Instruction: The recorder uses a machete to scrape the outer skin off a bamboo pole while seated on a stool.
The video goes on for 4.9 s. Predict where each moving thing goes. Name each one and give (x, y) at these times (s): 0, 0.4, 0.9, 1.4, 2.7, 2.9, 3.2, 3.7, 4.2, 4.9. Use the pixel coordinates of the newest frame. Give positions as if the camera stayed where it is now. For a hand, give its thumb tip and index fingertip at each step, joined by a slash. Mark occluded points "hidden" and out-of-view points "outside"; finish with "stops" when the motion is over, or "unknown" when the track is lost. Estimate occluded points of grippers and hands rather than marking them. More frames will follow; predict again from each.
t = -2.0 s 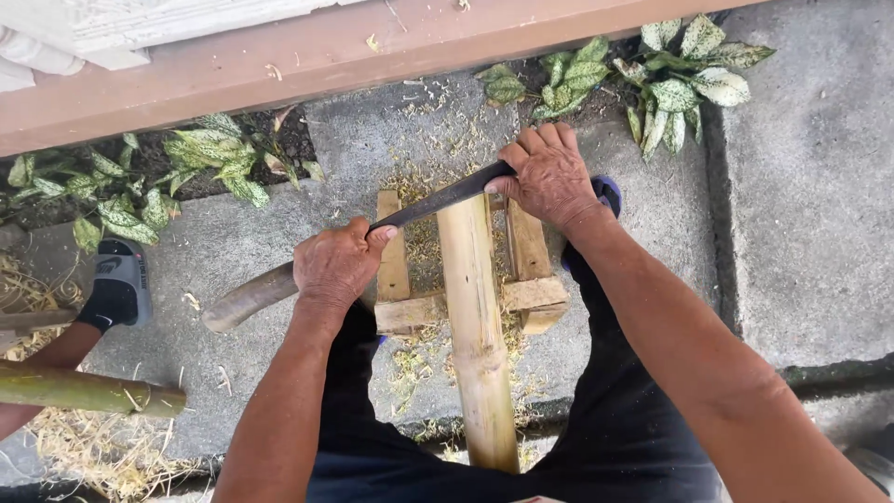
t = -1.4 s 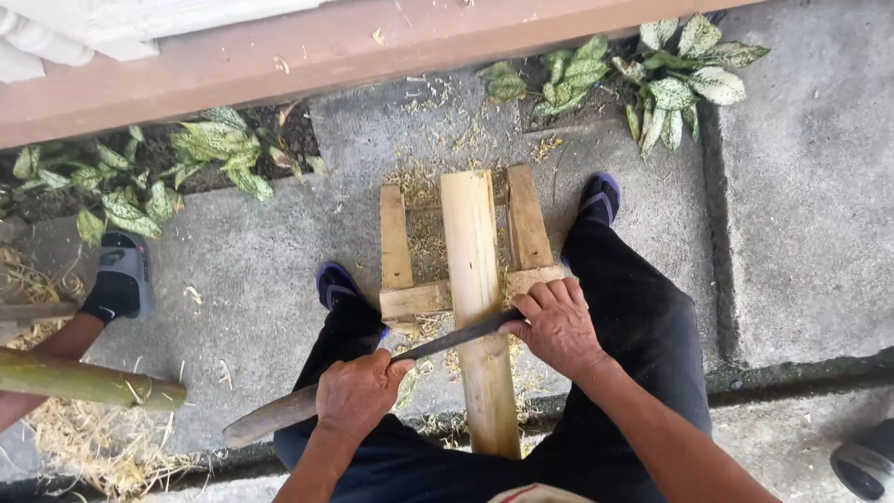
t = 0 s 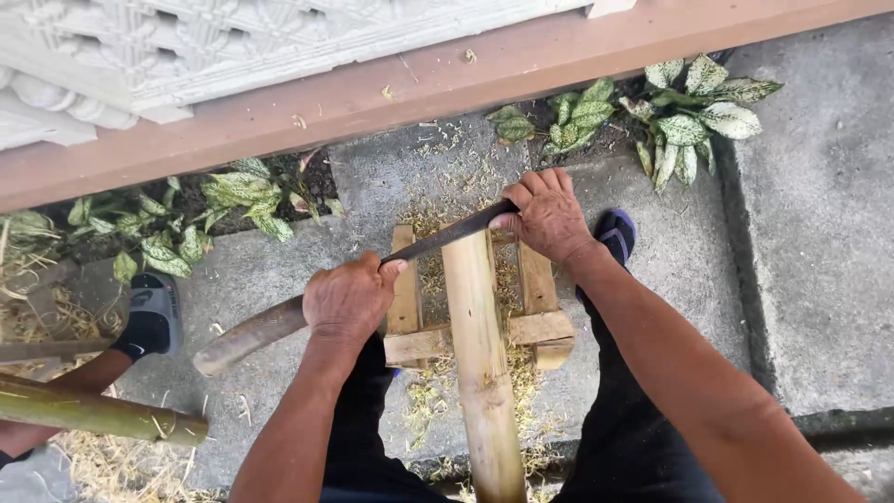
machete with wooden handle: (391, 258) (397, 260) (406, 346) (410, 330) (411, 395) (406, 318) (405, 365) (406, 345) (407, 378) (426, 416)
left hand: (402, 264)/(372, 291) (398, 274)/(369, 292) (415, 348)/(385, 368) (419, 339)/(395, 356) (412, 388)/(387, 395) (408, 325)/(387, 332) (407, 368)/(384, 377) (408, 349)/(385, 358) (405, 384)/(386, 384) (411, 422)/(393, 414)
right hand: (491, 227)/(507, 194) (490, 229)/(510, 202) (504, 313)/(519, 280) (507, 291)/(520, 256) (508, 374)/(532, 332) (501, 291)/(524, 248) (498, 352)/(520, 310) (496, 330)/(519, 288) (499, 373)/(525, 338) (524, 362)/(531, 330)

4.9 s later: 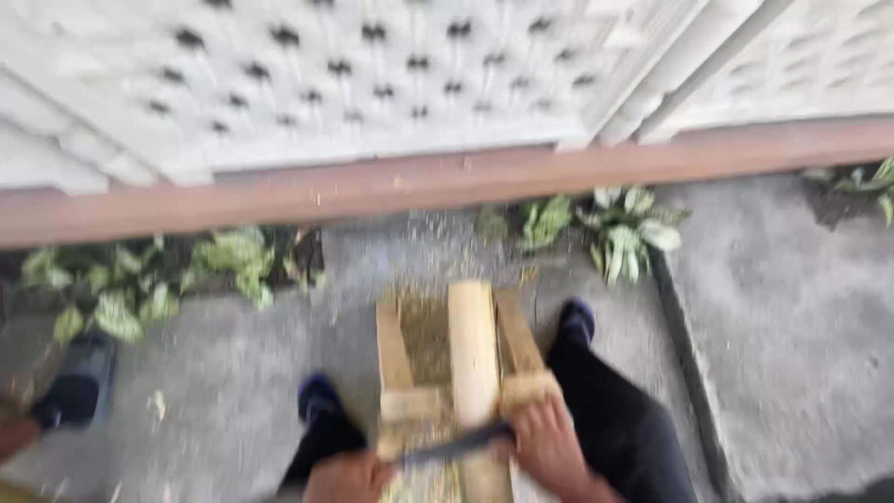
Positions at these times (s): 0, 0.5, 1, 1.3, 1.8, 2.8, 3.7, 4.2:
machete with wooden handle: (408, 458) (397, 379) (397, 407) (398, 410) (397, 400) (410, 410) (402, 385) (400, 399)
left hand: (391, 466)/(371, 460) (389, 386)/(369, 395) (394, 411)/(375, 413) (392, 413)/(377, 402) (392, 408)/(370, 415) (411, 419)/(386, 421) (406, 391)/(380, 402) (404, 403)/(383, 412)
right hand: (504, 399)/(511, 366) (478, 362)/(493, 325) (473, 393)/(491, 351) (469, 397)/(489, 356) (474, 378)/(499, 347) (499, 376)/(516, 348) (489, 364)/(510, 333) (492, 376)/(514, 344)

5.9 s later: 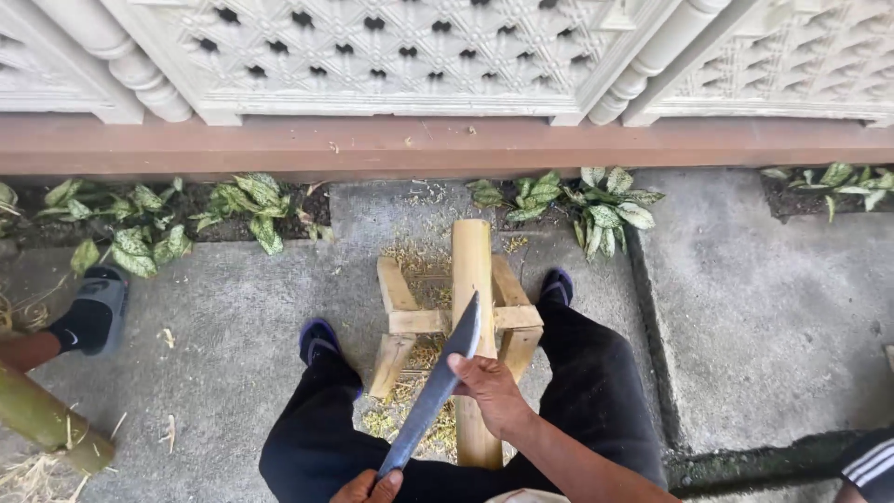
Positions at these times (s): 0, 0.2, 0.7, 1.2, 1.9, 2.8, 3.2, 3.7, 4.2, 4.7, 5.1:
machete with wooden handle: (415, 423) (413, 419) (359, 399) (363, 391) (368, 378) (369, 384) (376, 372) (396, 237) (448, 261) (470, 309) (435, 318)
pale scraped bamboo pole: (476, 344) (476, 344) (476, 344) (476, 344) (476, 344) (476, 344) (479, 325) (472, 313) (479, 325) (482, 340) (478, 333)
left hand: (393, 469)/(385, 490) (388, 461)/(381, 483) (357, 438)/(359, 467) unknown
right hand: (462, 358)/(450, 366) (455, 364)/(452, 381) (439, 358)/(459, 315) (438, 262)/(447, 227) (411, 292)/(413, 289) (761, 40)/(710, 38) (476, 353)/(494, 337) (465, 363)/(495, 334) (475, 364)/(509, 340) (469, 374)/(495, 347) (531, 295)/(525, 294)

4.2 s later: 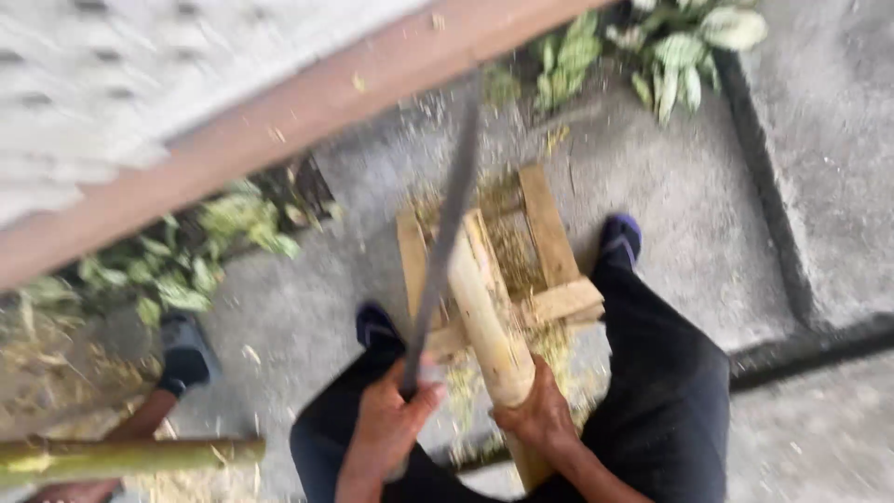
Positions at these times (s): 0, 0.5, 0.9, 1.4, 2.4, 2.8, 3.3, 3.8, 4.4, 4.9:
machete with wooden handle: (426, 314) (463, 380) (429, 388) (423, 332) (432, 329) (428, 274) (438, 288) (442, 288) (436, 262) (436, 274)
pale scraped bamboo pole: (499, 349) (506, 368) (496, 366) stops
left hand: (434, 385)/(432, 375) (439, 450)/(414, 423) (403, 432)/(370, 420) (384, 362)/(363, 361) (377, 327)/(363, 321) (377, 321)/(364, 319) (388, 323)/(371, 321) (401, 315)/(373, 308) (396, 313)/(376, 316) (392, 316)/(376, 313)
right hand: (496, 415)/(539, 357) (492, 422)/(525, 364) (548, 321)/(550, 295) (558, 248)/(542, 270) (562, 226)/(549, 247) (567, 226)/(543, 241) (581, 213)/(562, 239) (580, 213)/(561, 235) (569, 210)/(547, 240) (579, 220)/(558, 243)

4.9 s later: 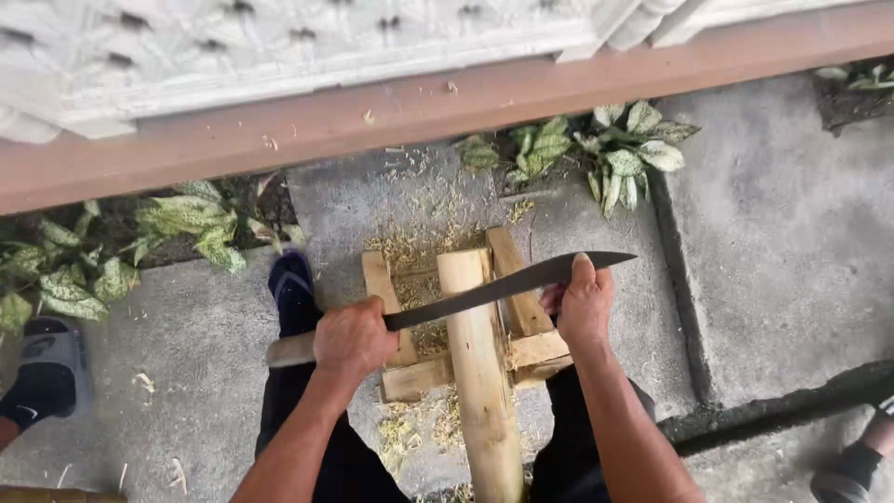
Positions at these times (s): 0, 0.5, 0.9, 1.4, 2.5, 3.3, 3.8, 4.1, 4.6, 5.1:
machete with wooden handle: (450, 306) (455, 301) (457, 304) (450, 344) (371, 373) (520, 467) (480, 448) (274, 463) (334, 439) (332, 441)
left hand: (401, 343)/(384, 339) (399, 317)/(387, 311) (405, 334)/(388, 331) (415, 325)/(400, 319) (376, 462)/(368, 467) outside (492, 488)/(487, 497) (308, 480)/(305, 488) (338, 476)/(336, 483) (336, 477)/(332, 485)
right hand: (583, 271)/(563, 290) (590, 256)/(569, 276) (584, 264)/(568, 285) (587, 278)/(565, 291) (474, 260)/(479, 272) (570, 375)/(546, 378) (555, 433)/(551, 436) (753, 467)/(756, 453) unknown

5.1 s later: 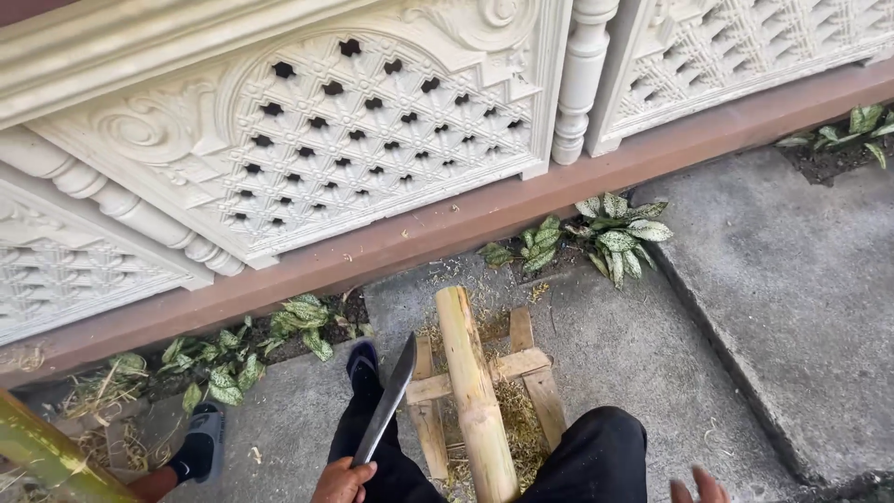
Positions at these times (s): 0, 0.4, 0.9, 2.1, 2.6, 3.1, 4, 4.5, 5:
machete with wooden handle: (372, 435) (364, 433) (363, 412) (364, 453) (356, 462) (361, 467) stops
pale scraped bamboo pole: (475, 398) (475, 398) (482, 401) (491, 399) (498, 404) stops
left hand: (373, 465)/(370, 474) (369, 454)/(364, 467) (368, 432)/(359, 449) (373, 469)/(365, 488) (366, 474)/(361, 495) (372, 479)/(363, 496) (371, 481)/(363, 499) (370, 479)/(365, 491) (375, 476)/(371, 491)

